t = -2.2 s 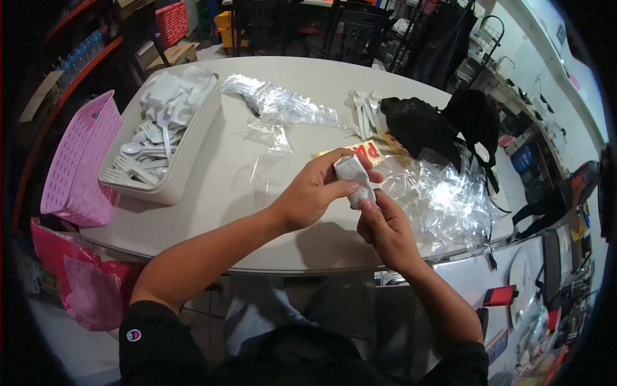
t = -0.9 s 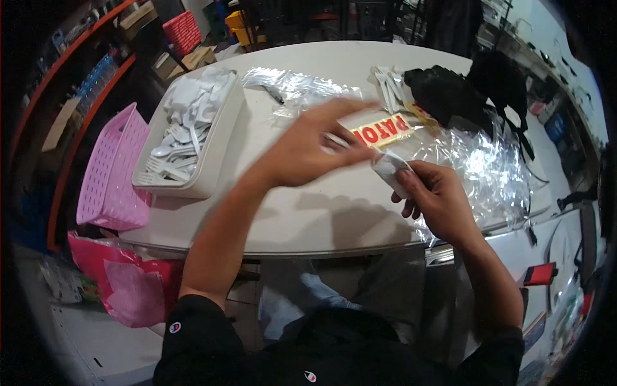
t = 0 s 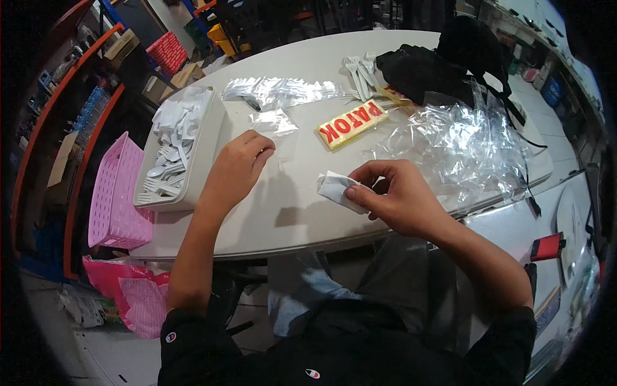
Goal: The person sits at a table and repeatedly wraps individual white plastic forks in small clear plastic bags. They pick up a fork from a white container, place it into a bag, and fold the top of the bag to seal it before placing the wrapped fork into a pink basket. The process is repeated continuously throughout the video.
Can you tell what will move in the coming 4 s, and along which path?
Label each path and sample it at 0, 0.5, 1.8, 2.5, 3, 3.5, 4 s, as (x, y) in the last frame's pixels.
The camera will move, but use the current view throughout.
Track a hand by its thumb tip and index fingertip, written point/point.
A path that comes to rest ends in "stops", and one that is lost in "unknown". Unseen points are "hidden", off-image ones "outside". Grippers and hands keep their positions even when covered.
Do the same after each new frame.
napkin-wrapped white plastic cutlery: (351, 194) (346, 202) (354, 186) (360, 189) (361, 184) (363, 180) (360, 185)
small clear plastic bag: (278, 154) (277, 158) (299, 158) (306, 163) (323, 156) (332, 149) (310, 153)
left hand: (271, 158)/(271, 149) (269, 158)/(269, 152) (324, 180)/(333, 169) (333, 182)/(335, 174) (324, 188)/(336, 177) (331, 175)/(328, 160) (333, 172)/(329, 168)
right hand: (350, 192)/(351, 187) (348, 200)/(347, 193) (357, 185)/(350, 164) (361, 185)/(349, 164) (363, 182)/(350, 162) (365, 173)/(358, 158) (359, 179)/(354, 160)

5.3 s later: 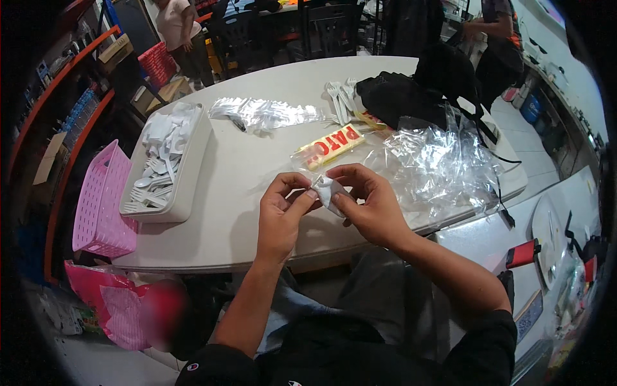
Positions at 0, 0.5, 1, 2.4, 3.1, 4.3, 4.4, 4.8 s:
small clear plastic bag: (301, 169) (295, 173) (304, 171) (290, 176) (299, 180) (302, 180) (303, 180) (298, 178)
left hand: (312, 190)/(307, 181) (306, 188)/(305, 184) (298, 175)/(290, 172) (318, 196)/(310, 190) (317, 197)/(315, 191) (322, 201)/(321, 194) (311, 193)/(314, 187) (326, 191)/(325, 184)
right hand: (334, 198)/(331, 175) (334, 200)/(329, 176) (331, 203)/(330, 179) (339, 203)/(329, 177) (339, 196)/(334, 176) (337, 195)/(340, 179) (336, 194)/(339, 180) (339, 189)/(346, 175)

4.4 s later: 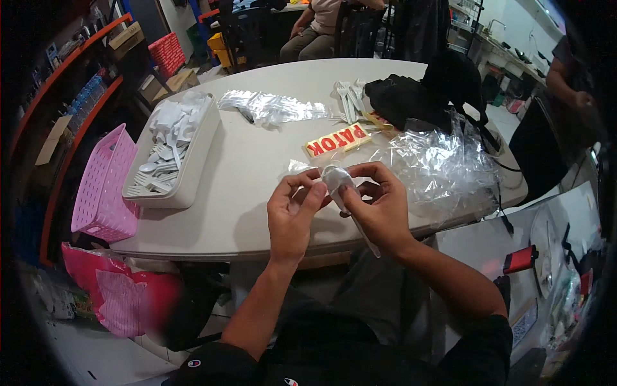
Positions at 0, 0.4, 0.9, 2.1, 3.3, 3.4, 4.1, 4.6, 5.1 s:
napkin-wrapped white plastic cutlery: (345, 200) (346, 198) (326, 187) (322, 177) (328, 182) stops
small clear plastic bag: (310, 172) (305, 170) (292, 168) (296, 160) (304, 163) (300, 165) (296, 168) (311, 173) (309, 171)
left hand: (318, 185)/(320, 179) (333, 184)/(331, 178) (318, 165)/(323, 165) (308, 167)/(309, 160) (319, 187)/(316, 176) (317, 189)/(315, 179) (324, 192)/(320, 190) (303, 177)/(303, 174) (313, 186)/(314, 182)
right hand: (342, 187)/(346, 175) (345, 184)/(352, 170) (331, 188)/(336, 172) (335, 201)/(333, 184) (334, 195)/(337, 188) (332, 198)/(334, 189) (331, 198)/(330, 192) (334, 198)/(334, 193) (331, 196)/(335, 196)

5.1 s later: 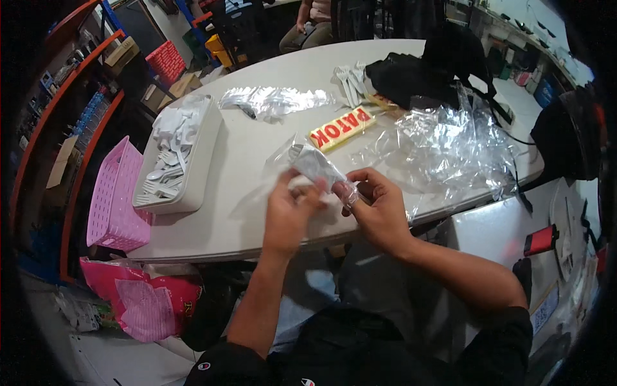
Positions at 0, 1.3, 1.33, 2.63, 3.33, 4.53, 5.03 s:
napkin-wrapped white plastic cutlery: (328, 174) (326, 184) (325, 184) (290, 183) (284, 164) (109, 198) (109, 198)
small clear plastic bag: (312, 164) (321, 182) (322, 182) (296, 188) (285, 169) (108, 202) (108, 202)
white plastic fork and spoon pair: hidden hidden hidden hidden hidden (153, 183) (304, 218)
left hand: (316, 179)/(318, 175) (322, 178)/(324, 167) (317, 175)/(320, 166) (247, 135)/(263, 141) (316, 168)/(335, 170) (145, 179)/(141, 172) (253, 189)/(250, 177)
right hand: (337, 188)/(341, 187) (341, 196)/(349, 199) (341, 196)/(348, 199) (325, 211)/(327, 214) (336, 199)/(333, 203) (338, 215)/(331, 214) (334, 209)/(316, 200)

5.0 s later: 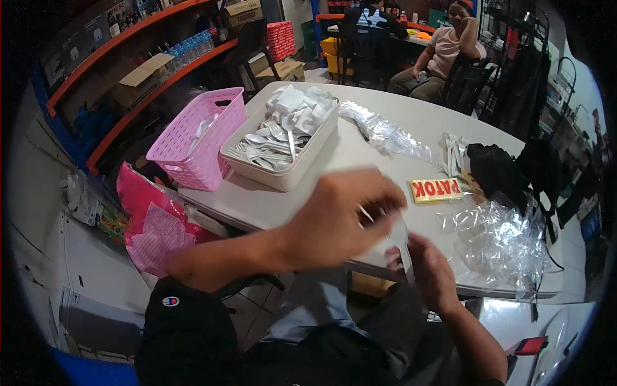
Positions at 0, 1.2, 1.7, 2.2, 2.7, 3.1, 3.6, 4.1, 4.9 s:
white plastic fork and spoon pair: (403, 246) (421, 228) (408, 240) (402, 240) (419, 228) (426, 228) (419, 230) (411, 234) (463, 215)
white paper napkin: hidden hidden hidden hidden (333, 79) (394, 180) (401, 215) (408, 202) (423, 154)
left hand: (388, 206)/(392, 195) (381, 180)/(397, 172) (390, 165)/(398, 159) (290, 105)/(281, 95) (319, 83)/(319, 79) (400, 156)/(400, 155) (411, 195)/(409, 193) (418, 177)/(417, 182) (410, 151)/(411, 145)
right hand: (421, 249)/(406, 235) (425, 246)/(424, 240) (412, 252)/(406, 239) (406, 252)/(402, 240) (421, 238)/(417, 231) (428, 237)/(429, 224) (423, 238)/(426, 217) (415, 240)/(414, 232) (465, 219)/(447, 218)

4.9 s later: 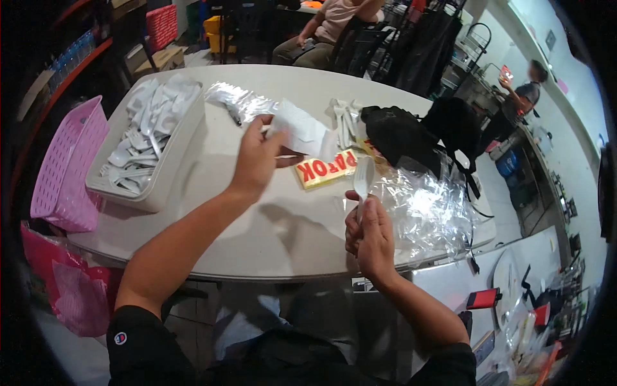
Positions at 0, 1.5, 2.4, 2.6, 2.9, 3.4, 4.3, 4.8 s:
white plastic fork and spoon pair: (364, 193) (331, 213) (332, 209) (334, 209) (332, 210) (334, 213) (333, 208) (339, 206)
white paper napkin: (302, 131) (296, 229) (302, 230) (302, 226) (298, 227) (301, 221) (305, 218) (313, 217)
left hand: (286, 131)/(287, 123) (314, 201)/(320, 189) (314, 211)/(324, 188) (312, 205)/(321, 185) (312, 206)/(319, 187) (312, 207)/(318, 200) (321, 213)/(328, 193) (323, 202)/(330, 187)
right hand: (368, 199)/(345, 200) (330, 222)/(327, 211) (336, 214)/(335, 201) (335, 214)/(335, 201) (336, 215)/(333, 198) (337, 216)/(332, 202) (335, 216)/(339, 198) (339, 210)/(346, 203)

